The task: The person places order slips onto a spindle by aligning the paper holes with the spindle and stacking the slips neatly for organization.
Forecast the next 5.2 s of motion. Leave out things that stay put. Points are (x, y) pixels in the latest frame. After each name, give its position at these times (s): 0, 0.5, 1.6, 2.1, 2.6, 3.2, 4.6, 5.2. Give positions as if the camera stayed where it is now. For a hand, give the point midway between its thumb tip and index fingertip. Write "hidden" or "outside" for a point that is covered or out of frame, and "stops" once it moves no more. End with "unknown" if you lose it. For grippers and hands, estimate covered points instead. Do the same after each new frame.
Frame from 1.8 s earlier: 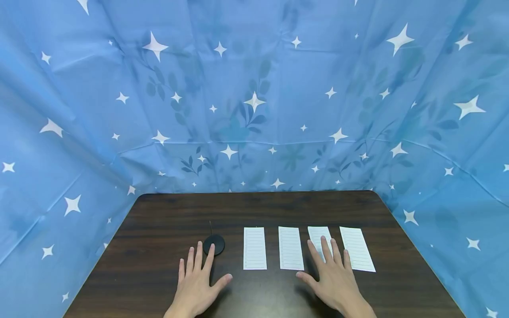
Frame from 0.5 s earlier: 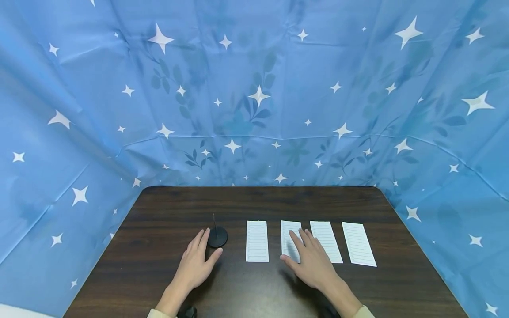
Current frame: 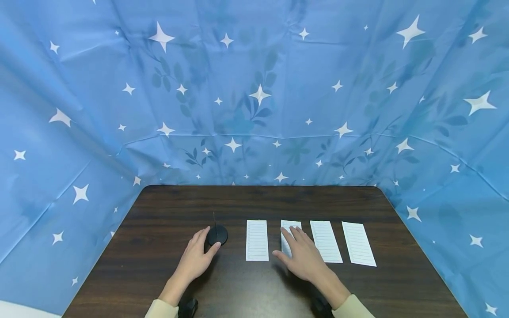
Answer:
right hand: (282, 240) (276, 239) (263, 240) (262, 244) (262, 245) (263, 243) (263, 240) (265, 238)

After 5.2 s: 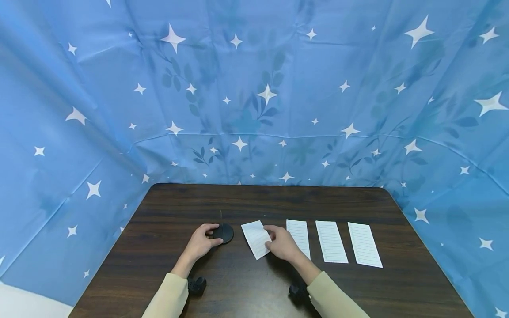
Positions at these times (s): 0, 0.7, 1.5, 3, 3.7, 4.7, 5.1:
white lined order slip: (257, 239) (256, 238) (258, 237) (254, 224) (250, 222) (238, 218) (235, 219)
right hand: (271, 236) (269, 240) (269, 242) (264, 227) (262, 225) (250, 220) (248, 221)

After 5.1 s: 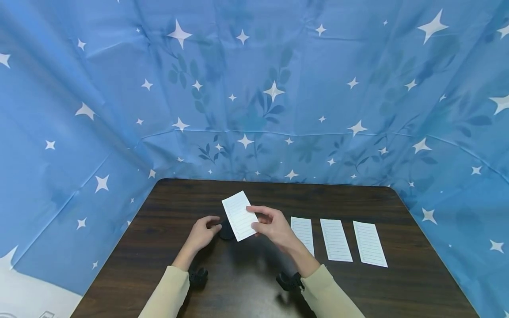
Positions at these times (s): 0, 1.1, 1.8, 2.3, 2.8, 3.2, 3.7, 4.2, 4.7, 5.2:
white lined order slip: (240, 216) (238, 215) (237, 217) (238, 219) (238, 219) (238, 223) (239, 226) (238, 231) (238, 233) (239, 237)
left hand: (223, 222) (225, 202) (224, 203) (224, 204) (225, 205) (224, 209) (225, 213) (225, 217) (225, 220) (225, 224)
right hand: (252, 218) (250, 218) (250, 220) (250, 222) (251, 224) (251, 227) (251, 231) (251, 234) (251, 237) (252, 240)

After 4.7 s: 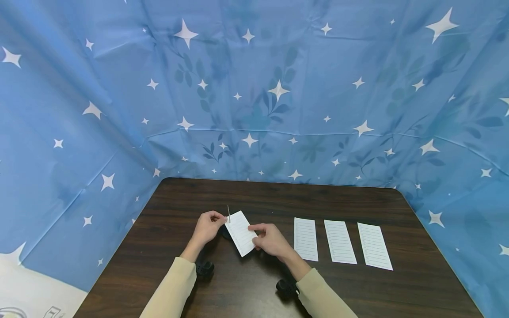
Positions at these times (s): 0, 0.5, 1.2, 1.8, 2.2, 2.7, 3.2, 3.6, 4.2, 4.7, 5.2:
left hand: (229, 220) (229, 224) (230, 227) (230, 227) stops
right hand: (254, 237) (256, 239) (256, 241) (257, 241) (257, 242) (261, 244) (266, 244) (271, 244) (280, 242) (289, 239) (299, 239)

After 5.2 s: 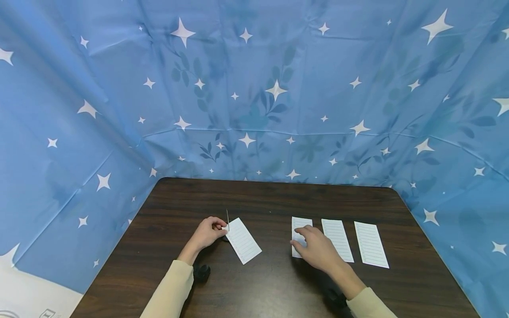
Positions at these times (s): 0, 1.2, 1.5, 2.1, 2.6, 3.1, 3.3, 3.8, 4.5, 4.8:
white lined order slip: (301, 237) (301, 237) (301, 237) (302, 238) (300, 238) (295, 238) (293, 239) stops
right hand: (297, 238) (312, 240) (311, 243) (311, 248) (310, 247) (307, 246) (307, 245) (306, 242) stops

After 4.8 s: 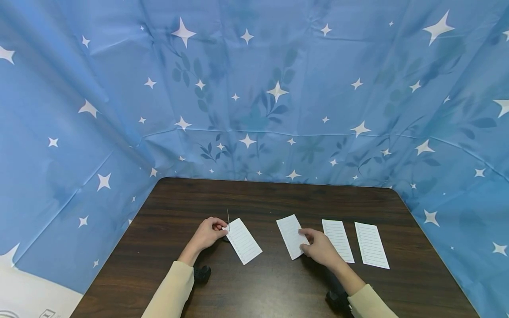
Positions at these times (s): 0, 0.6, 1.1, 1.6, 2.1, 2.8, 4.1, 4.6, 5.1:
white lined order slip: (293, 237) (290, 234) (288, 233) (284, 230) (278, 228) (272, 224) (267, 221) (264, 221) (258, 221)
right hand: (305, 240) (301, 238) (297, 234) (293, 231) (288, 230) (283, 227) (276, 224) (275, 224) (269, 223)

